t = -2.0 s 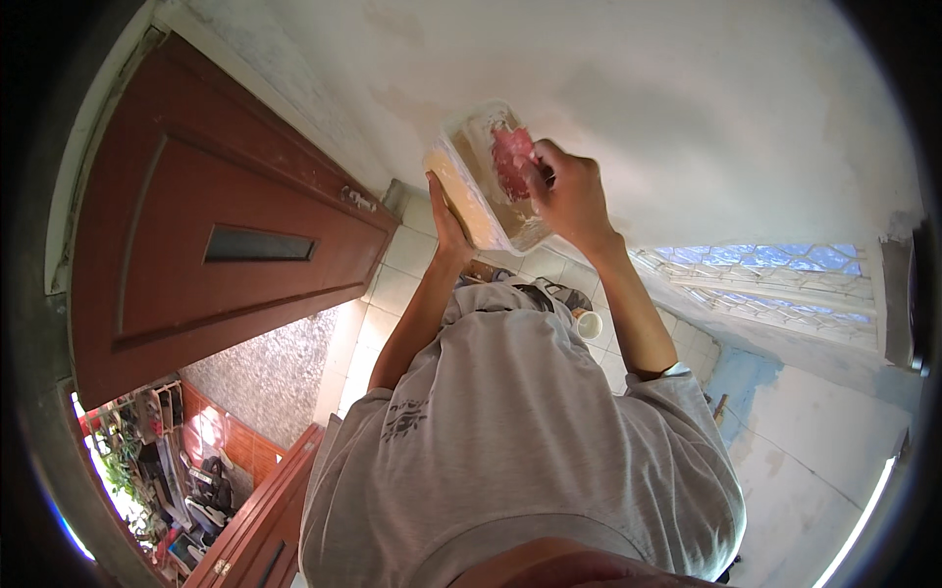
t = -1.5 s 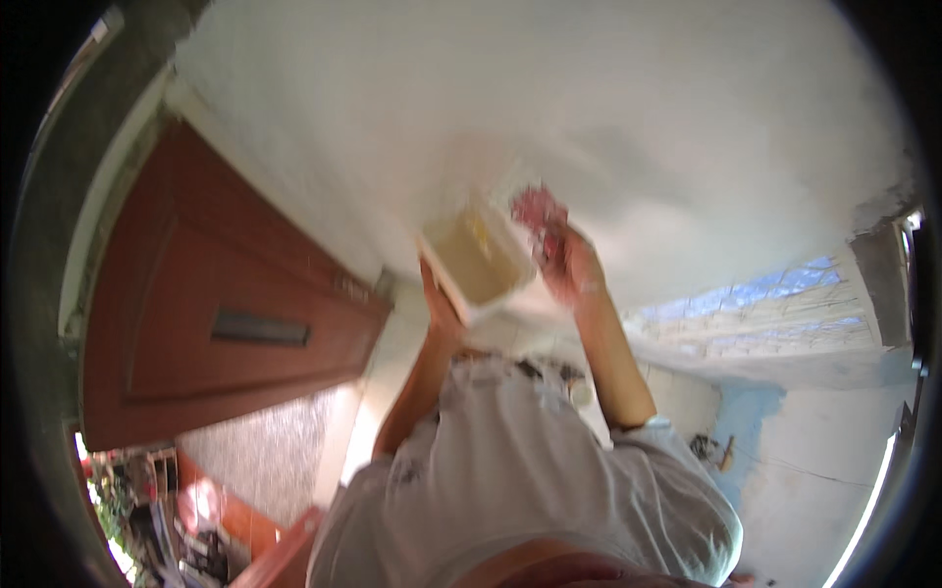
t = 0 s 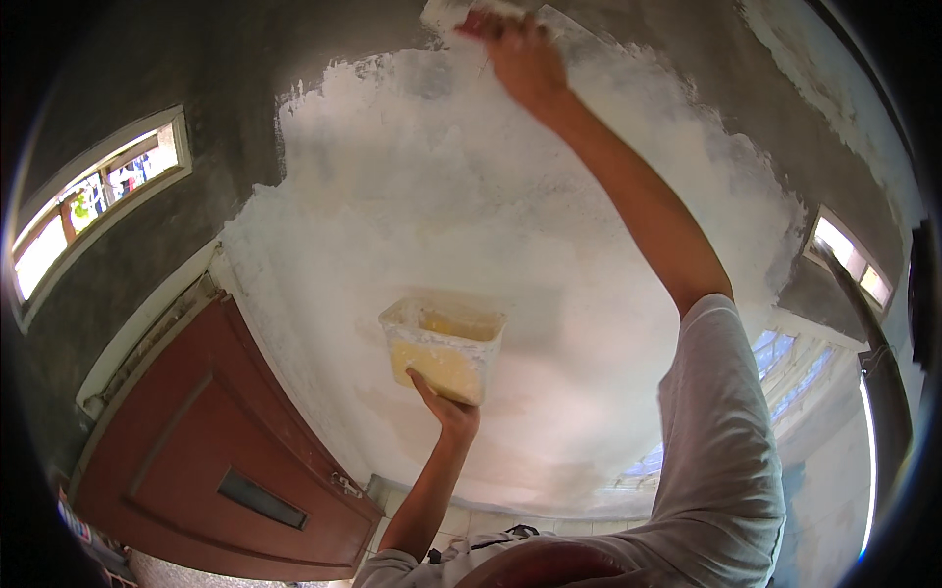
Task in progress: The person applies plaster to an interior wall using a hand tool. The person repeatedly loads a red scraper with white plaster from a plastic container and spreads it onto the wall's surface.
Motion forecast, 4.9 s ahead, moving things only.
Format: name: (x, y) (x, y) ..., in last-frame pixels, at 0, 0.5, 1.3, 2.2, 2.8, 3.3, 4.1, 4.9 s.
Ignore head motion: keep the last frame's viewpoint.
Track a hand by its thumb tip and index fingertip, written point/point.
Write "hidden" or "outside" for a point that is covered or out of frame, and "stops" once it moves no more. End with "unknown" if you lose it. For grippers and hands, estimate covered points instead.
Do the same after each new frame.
red plastic scraper: (475, 24) (402, 92) (454, 19) (495, 46) (592, 21) (442, 166) (495, 25) hidden
plastic plaster container: (442, 347) (447, 328) (436, 337) (463, 344) (453, 351) (435, 353) (424, 366) (432, 349)
left hand: (409, 371)/(430, 347) (415, 357)/(437, 329) (404, 362)/(426, 336) (429, 363)/(451, 339) (421, 371)/(445, 345) (402, 376)/(426, 348) (391, 386)/(415, 359) (401, 379)/(421, 355)
right hand: (492, 53)/(491, 33) (436, 109)/(399, 92) (494, 44)/(463, 26) (514, 73)/(505, 48) (587, 49)/(556, 14) (486, 177)/(440, 157) (530, 64)/(482, 33) (421, 17)/(409, 2)

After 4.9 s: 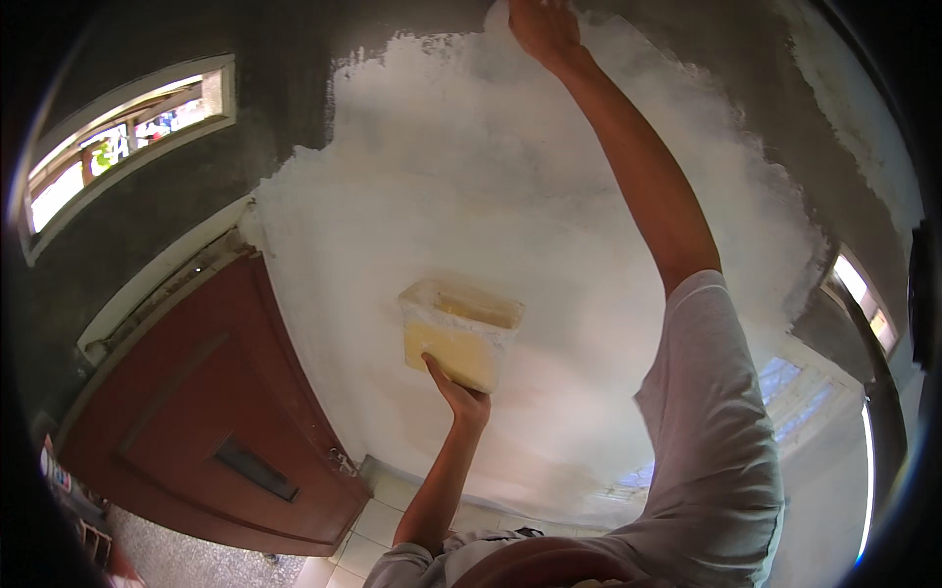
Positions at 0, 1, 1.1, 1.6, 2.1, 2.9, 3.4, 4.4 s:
red plastic scraper: hidden (404, 253) (435, 263) (480, 430) (463, 455) (483, 450) (494, 448) (495, 467)
plastic plaster container: (459, 332) (417, 367) (418, 394) (435, 461) (454, 469) (449, 479) (459, 473) (474, 476)
left hand: (425, 358)/(445, 337) (377, 393)/(396, 367) (378, 414)/(398, 389) (386, 458)/(414, 433) (398, 466)/(432, 446) (411, 469)/(432, 457) (414, 469)/(433, 454) (425, 471)/(450, 457)
right hand: (497, 5)/outside (431, 268)/(416, 254) (444, 284)/(433, 274) (485, 432)/(499, 427) (477, 457)/(475, 446) (493, 455)/(491, 444) (506, 457)/(509, 452) (508, 464)/(505, 455)

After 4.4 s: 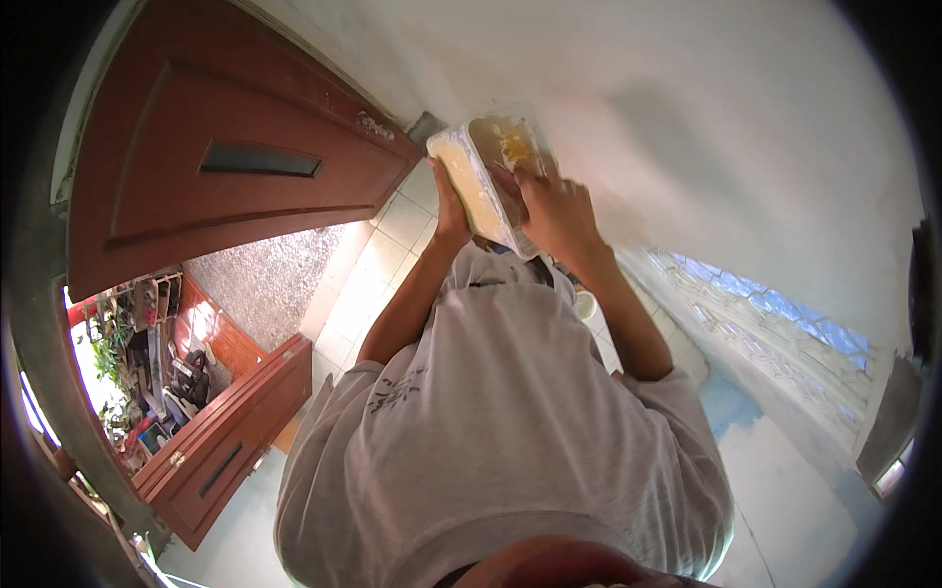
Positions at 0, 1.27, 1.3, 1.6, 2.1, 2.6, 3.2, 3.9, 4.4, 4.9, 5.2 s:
red plastic scraper: (509, 182) outside outside hidden hidden hidden hidden hidden hidden hidden hidden
plastic plaster container: (493, 176) (471, 55) (470, 40) outside outside outside outside outside (490, 2) (506, 10) (516, 15)
left hand: (428, 158)/(473, 142) (407, 73)/(459, 41) (404, 59)/(457, 27) outside (395, 0)/outside outside (389, 4)/outside unknown
right hand: (528, 184)/(528, 170) outside unknown

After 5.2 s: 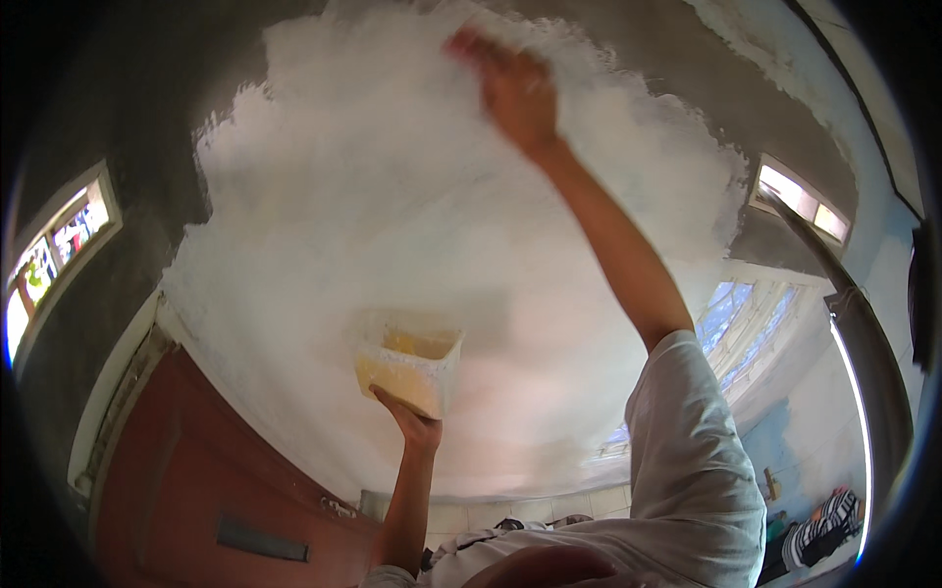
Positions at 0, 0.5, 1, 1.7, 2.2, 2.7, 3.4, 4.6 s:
red plastic scraper: (468, 47) (449, 38) (466, 243) (356, 244) (280, 206) (366, 23) (265, 175) (420, 459)
plastic plaster container: (409, 365) (402, 368) (438, 357) (396, 375) (348, 374) (357, 368) (340, 372) (419, 471)
left hand: (374, 390)/(397, 360) (367, 395)/(390, 362) (406, 383)/(428, 353) (362, 404)/(380, 375) (314, 406)/(333, 375) (323, 392)/(345, 365) (306, 406)/(323, 380) (390, 482)/(394, 466)
right hand: (490, 83)/(455, 60) (497, 83)/(458, 55) (510, 241)/(478, 224) (408, 237)/(369, 227) (305, 190)/(265, 197) (385, 56)/(344, 32) (290, 169)/(261, 165) (438, 464)/(431, 453)

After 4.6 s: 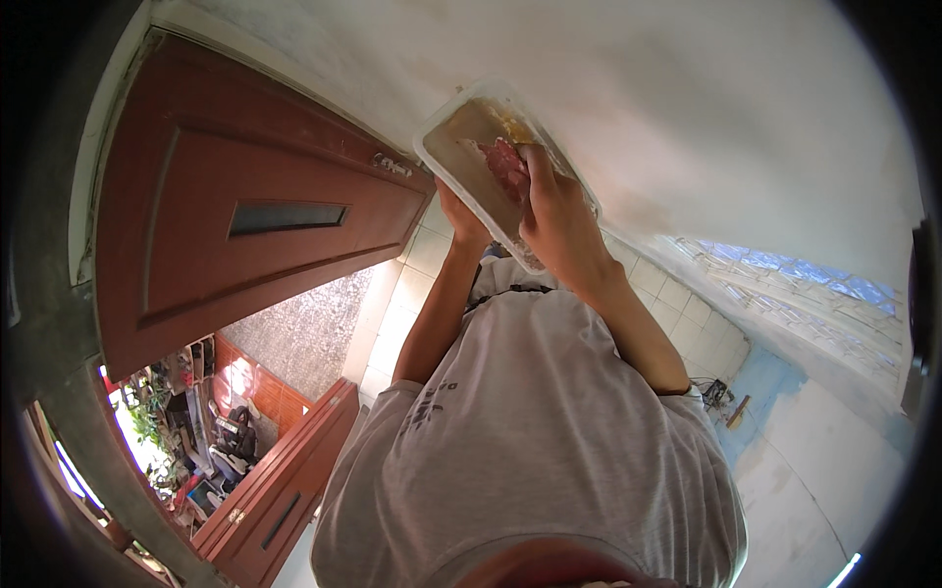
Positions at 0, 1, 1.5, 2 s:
red plastic scraper: (503, 166) (491, 206) (511, 180) (555, 159)
plastic plaster container: (497, 166) (477, 197) (501, 183) (489, 175)
left hand: (454, 170)/(468, 148) (434, 196)/(457, 169) (429, 185)/(461, 152) (424, 178)/(461, 144)
right hand: (527, 183)/(524, 164) (506, 213)/(493, 184) (517, 190)/(510, 174) (578, 148)/(579, 161)

